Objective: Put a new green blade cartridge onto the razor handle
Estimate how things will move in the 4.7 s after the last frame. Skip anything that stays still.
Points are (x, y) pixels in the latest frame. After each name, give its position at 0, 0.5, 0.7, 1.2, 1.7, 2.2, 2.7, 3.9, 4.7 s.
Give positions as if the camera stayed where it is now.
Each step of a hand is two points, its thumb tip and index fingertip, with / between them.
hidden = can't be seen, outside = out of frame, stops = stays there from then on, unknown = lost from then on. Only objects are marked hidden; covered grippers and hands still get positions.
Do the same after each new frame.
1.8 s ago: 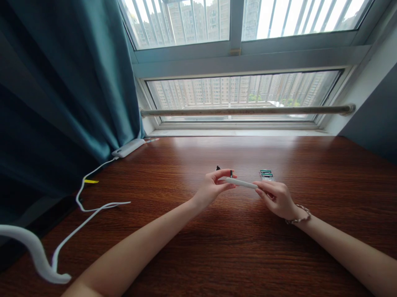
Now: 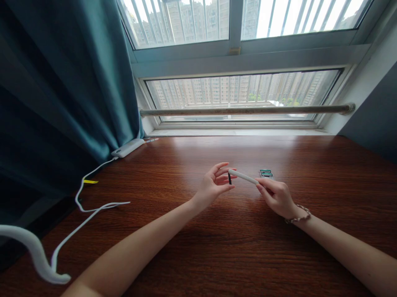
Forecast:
white toothbrush: (247, 178) (252, 173) (253, 178) (264, 181) stops
green blade cartridge: (230, 178) (227, 177) (228, 180) (234, 185) (241, 191) (246, 199) (247, 196) (249, 191) (245, 200)
gray and black razor handle: (219, 176) (219, 176) (219, 176) (219, 176) (219, 176) (219, 176) (219, 176) (225, 182) (236, 201)
left hand: (235, 187)/(230, 165) (233, 185)/(230, 170) (234, 187)/(232, 175) (239, 194)/(238, 178) (238, 186)/(247, 187) (244, 198)/(252, 196) (247, 204)/(248, 190) (231, 179)/(224, 180) (246, 195)/(249, 206)
right hand: (258, 188)/(252, 183) (259, 181)/(256, 174) (260, 189)/(252, 177) (268, 193)/(266, 187) (252, 201)/(244, 190) (254, 203)/(244, 195) (249, 204)/(247, 187) (249, 200)/(251, 186) (248, 210)/(247, 194)

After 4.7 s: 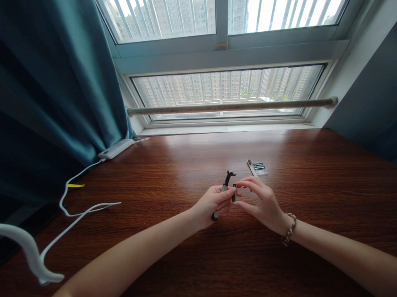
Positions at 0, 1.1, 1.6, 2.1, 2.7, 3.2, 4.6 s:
green blade cartridge: (234, 193) (243, 182) (243, 182) (243, 183) (246, 186) (244, 184) (242, 181)
gray and black razor handle: (222, 193) (230, 203) (230, 203) (228, 204) (227, 206) (228, 205) (227, 202)
left hand: (234, 188)/(238, 198) (233, 190)/(236, 207) (235, 191)/(238, 209) (234, 190)/(235, 207) stops
right hand: (237, 203)/(236, 187) (248, 191)/(238, 178) (249, 190)/(238, 178) (248, 192)/(240, 176) (250, 195)/(239, 177) (249, 195)/(239, 179) (249, 187)/(237, 177)

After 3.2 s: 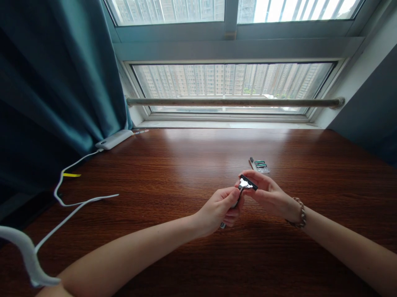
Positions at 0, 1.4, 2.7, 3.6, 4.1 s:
green blade cartridge: (249, 181) (246, 179) (245, 183) (240, 176) (226, 168)
gray and black razor handle: (235, 203) (234, 200) (234, 201) (228, 197) (222, 193)
left hand: (239, 189)/(238, 206) (237, 190)/(236, 207) (239, 192)/(237, 205) (239, 190)/(237, 190) (227, 177)/(233, 183)
right hand: (254, 193)/(243, 176) (254, 185)/(241, 174) (254, 190)/(240, 177) (247, 184)/(238, 172) (266, 174)/(262, 154)

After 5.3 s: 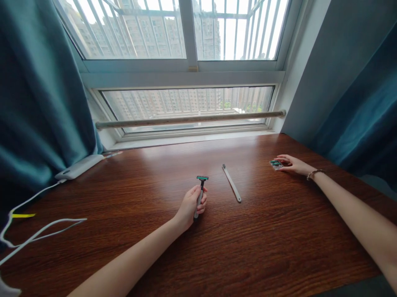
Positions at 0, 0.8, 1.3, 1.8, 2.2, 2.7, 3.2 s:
white toothbrush: (231, 182) (233, 178) (268, 168) (270, 166) stops
green blade cartridge: (202, 178) (202, 179) (202, 178) (217, 174) (246, 157) (259, 157) (258, 160)
gray and black razor handle: (199, 200) (199, 200) (199, 200) (219, 195) (253, 171) (266, 169) (265, 169)
left hand: (202, 186)/(205, 191) (201, 187)/(204, 192) (203, 187)/(204, 191) (223, 184)/(221, 186) (256, 164)/(254, 167) (270, 179)/(274, 170) (271, 188)/(274, 173)
right hand: (281, 170)/(277, 157) (239, 185)/(240, 185) (273, 175)/(272, 173) (259, 179)/(258, 180) (257, 180)/(254, 172) (268, 176)/(269, 177) (269, 175)/(269, 178)

